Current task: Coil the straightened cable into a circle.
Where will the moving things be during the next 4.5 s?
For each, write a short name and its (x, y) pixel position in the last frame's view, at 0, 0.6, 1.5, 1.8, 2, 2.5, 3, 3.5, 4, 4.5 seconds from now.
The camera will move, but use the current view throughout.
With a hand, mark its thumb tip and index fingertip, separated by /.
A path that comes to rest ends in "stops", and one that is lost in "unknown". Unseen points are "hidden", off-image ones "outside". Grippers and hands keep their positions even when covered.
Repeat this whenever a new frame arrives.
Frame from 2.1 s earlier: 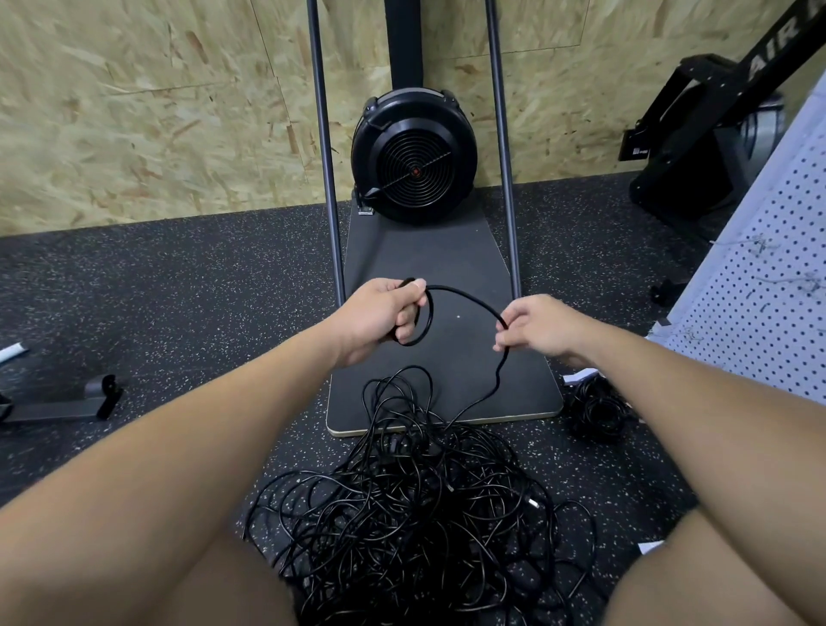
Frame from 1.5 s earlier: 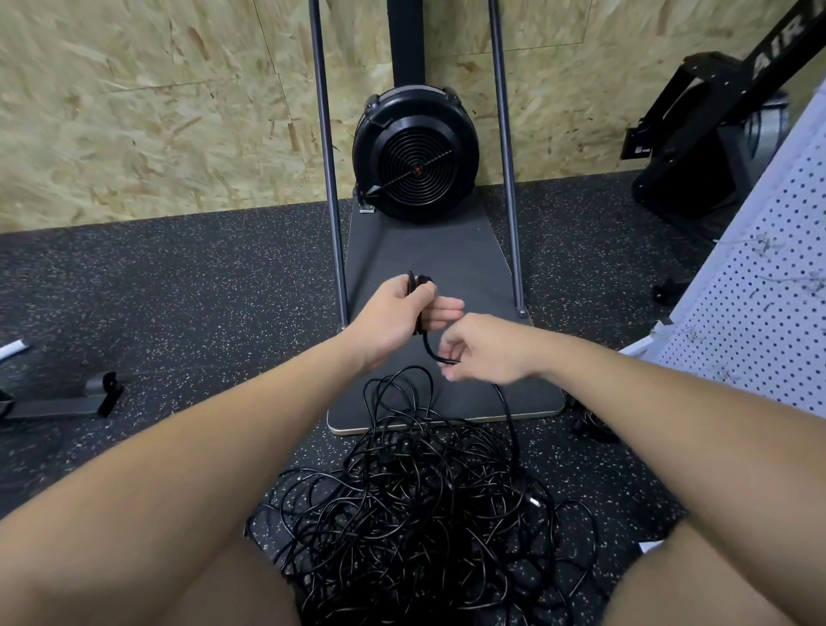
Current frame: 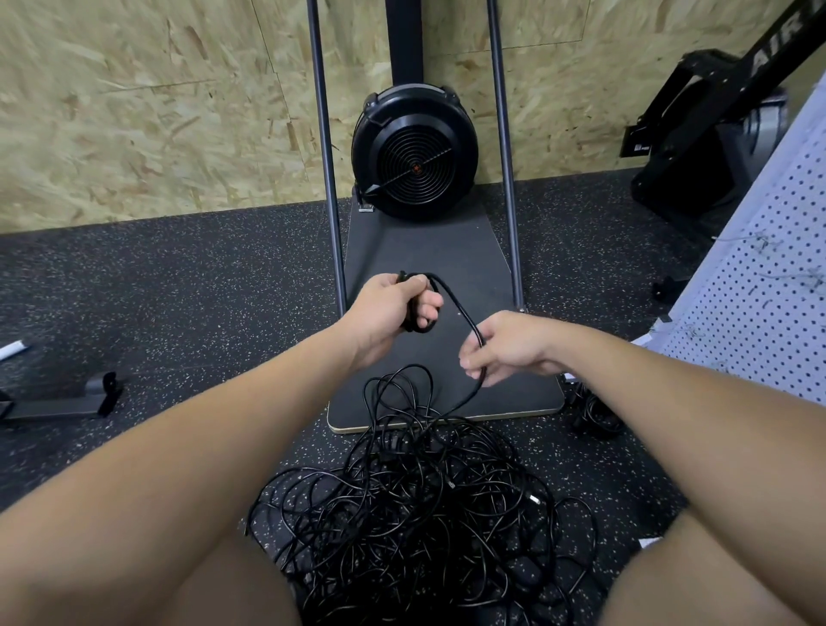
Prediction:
black power cable: (423, 299) (420, 294) (433, 311) (439, 316) (429, 314) (425, 326) (427, 317) (396, 292) (416, 301) (436, 317)
left hand: (424, 284)/(431, 294) (424, 276)/(435, 289) (453, 303)/(448, 321) (456, 294)/(440, 324) (443, 299)/(443, 307) (449, 314)/(445, 342) (449, 299)/(437, 317) (402, 266)/(395, 287) (432, 290)/(434, 306) (466, 307)/(461, 322)
right hand: (464, 363)/(465, 365) (477, 340)/(489, 354) (481, 369)/(490, 351) (489, 330)/(497, 336) (484, 342)/(505, 359) (436, 341)/(450, 332) (479, 360)/(474, 342) (470, 331)/(479, 342) (444, 343)/(451, 353) (455, 334)/(454, 296)

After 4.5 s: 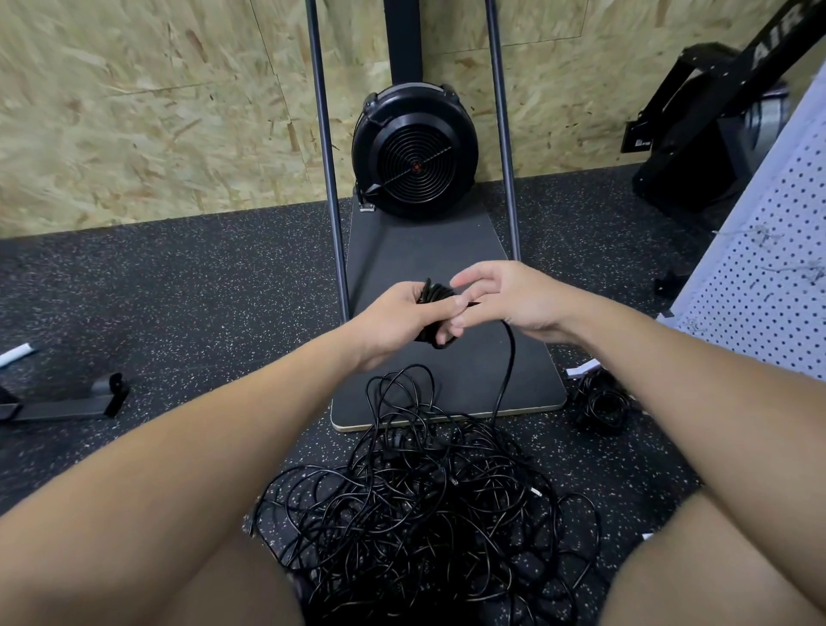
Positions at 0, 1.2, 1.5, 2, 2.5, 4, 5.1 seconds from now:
black power cable: (436, 314) (423, 313) (440, 316) (423, 300) (411, 305) (467, 330) (446, 292)
left hand: (466, 303)/(461, 318) (440, 294)/(440, 321) (463, 307)/(448, 319) (438, 281)/(411, 294) (427, 286)/(434, 295) (464, 320)/(466, 319) (439, 285)/(441, 286)
right hand: (456, 330)/(454, 292) (433, 321)/(446, 300) (453, 325)/(464, 306) (476, 330)/(488, 340) (431, 343)/(464, 346) (458, 283)/(464, 288) (443, 305)/(441, 289)

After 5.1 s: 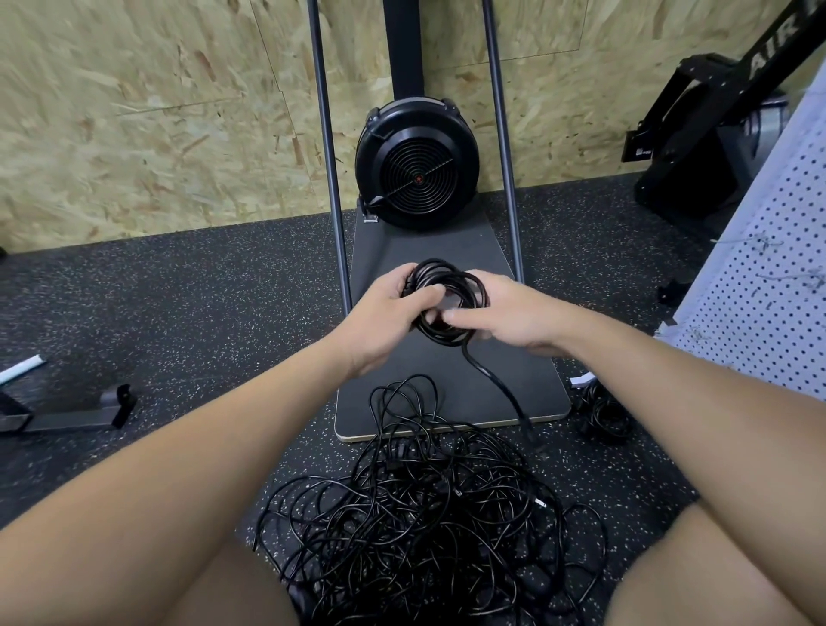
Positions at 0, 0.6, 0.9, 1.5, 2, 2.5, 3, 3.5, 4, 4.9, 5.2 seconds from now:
black power cable: (445, 303) (444, 313) (445, 323) (422, 302) (404, 296) (425, 323) (449, 347) (454, 341) (437, 325) (424, 317) (415, 301)
left hand: (439, 296)/(440, 298) (441, 304)/(431, 307) (454, 315)/(446, 332) (410, 242)/(392, 297) (381, 239)/(385, 282) (418, 260)/(406, 306) (449, 281)/(437, 333) (445, 276)/(453, 325) (414, 260)/(403, 306) (432, 272)/(418, 301) (426, 270)/(409, 292)
right hand: (442, 316)/(440, 300) (453, 292)/(466, 301) (458, 303)/(459, 314) (445, 373)/(442, 382) (431, 371)/(431, 386) (485, 280)/(483, 289) (445, 312)/(449, 314) (454, 312)/(454, 318) (425, 314)/(421, 336) (487, 239)/(487, 266) (495, 256)/(481, 276)

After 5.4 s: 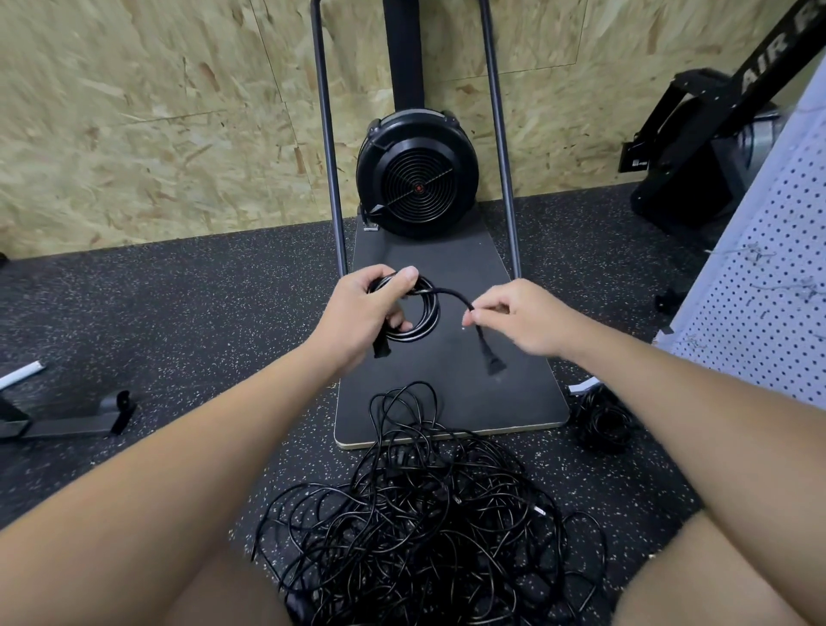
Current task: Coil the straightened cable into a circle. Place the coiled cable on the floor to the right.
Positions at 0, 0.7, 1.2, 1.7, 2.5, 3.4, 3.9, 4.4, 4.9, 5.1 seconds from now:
black power cable: (408, 308) (450, 332) (459, 341) (451, 327) (446, 322) (508, 285) (546, 307) (602, 399) (618, 447) (620, 451)
left hand: (412, 273)/(403, 297) (454, 312)/(449, 333) (464, 318)/(456, 322) (440, 307)/(434, 319) (443, 298)/(440, 292) (491, 272)/(492, 255) (536, 307)/(538, 317) (597, 396)/(586, 402) (607, 447)/(594, 439) (585, 445)/(581, 436)
right hand: (471, 316)/(469, 331) (476, 299)/(489, 321) (467, 321)/(460, 326) (442, 336)/(440, 334) (489, 302)/(465, 309) (537, 260)/(509, 266) (566, 287)/(546, 280) (620, 399)/(618, 387) (634, 444)/(632, 441) (644, 450)/(648, 440)

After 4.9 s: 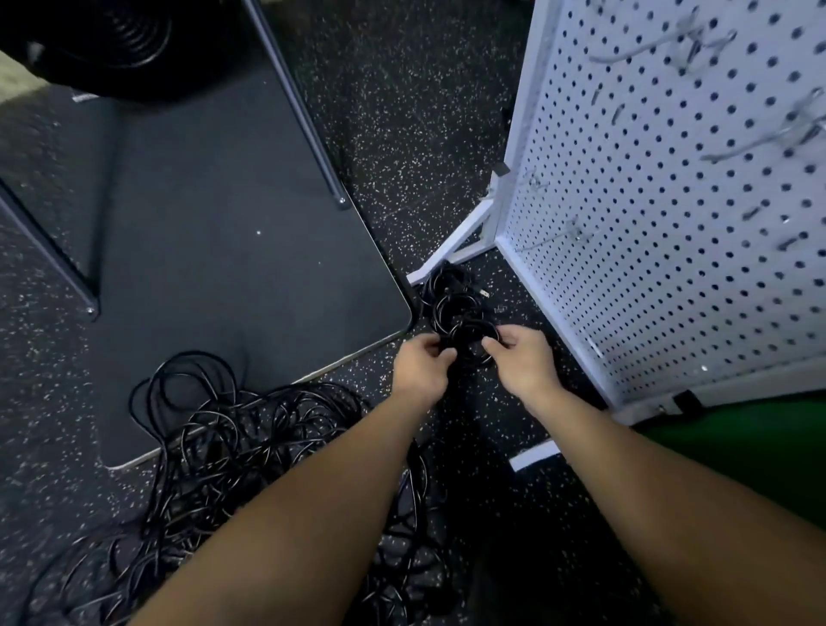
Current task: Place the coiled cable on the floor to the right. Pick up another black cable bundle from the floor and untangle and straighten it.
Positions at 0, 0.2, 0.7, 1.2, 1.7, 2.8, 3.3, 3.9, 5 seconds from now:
black power cable: (470, 342) (469, 351) (461, 356) (452, 362) stops
black power cable: hidden hidden hidden (130, 528) (155, 514) outside outside outside outside
left hand: (454, 351)/(442, 342) (429, 358)/(425, 345) (191, 421)/(196, 408) (125, 541)/(120, 527) (159, 548)/(153, 527) outside outside outside outside
right hand: (482, 341)/(482, 334) (493, 347)/(497, 330) (184, 415)/(191, 396) (140, 542)/(151, 528) (180, 529)/(167, 497) outside outside (25, 401)/(2, 359) outside

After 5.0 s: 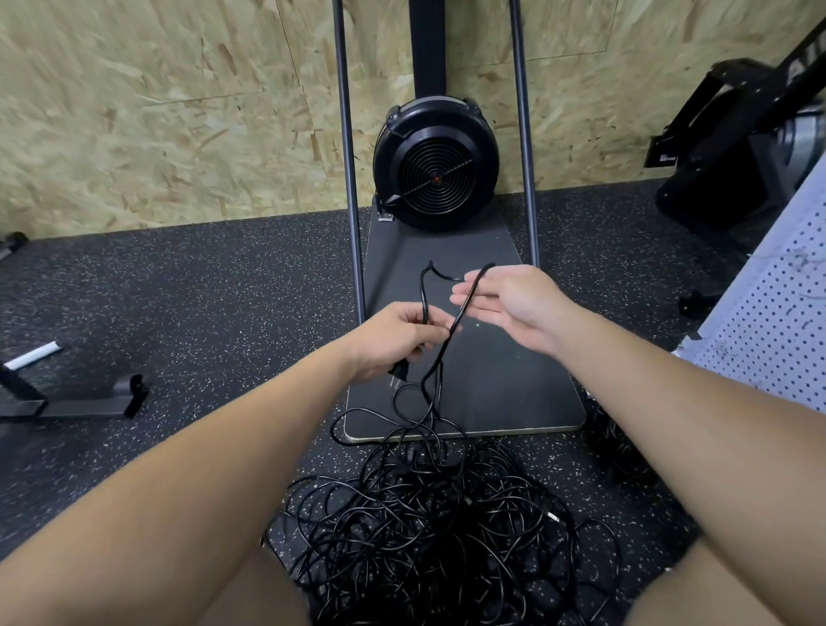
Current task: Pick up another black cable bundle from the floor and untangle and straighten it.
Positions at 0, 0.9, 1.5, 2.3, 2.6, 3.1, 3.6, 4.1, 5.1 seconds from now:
black power cable: (452, 323) (432, 313) (479, 350) (437, 371) (438, 367) (455, 347) (461, 352) (433, 364) (404, 360)
left hand: (443, 338)/(453, 333) (428, 283)/(431, 286) (433, 384)/(434, 377) (419, 322)/(422, 321) (418, 311)/(435, 314) (428, 324)/(408, 342) (426, 318)/(414, 335) (433, 303)/(423, 316) (439, 303)/(447, 327)
right hand: (474, 288)/(467, 286) (422, 335)/(416, 349) (523, 255)/(507, 271) (444, 367)/(433, 360) (434, 356)/(434, 334) (466, 293)/(450, 308) (509, 252)/(492, 268) (462, 279)/(467, 307) (461, 306)/(452, 265)

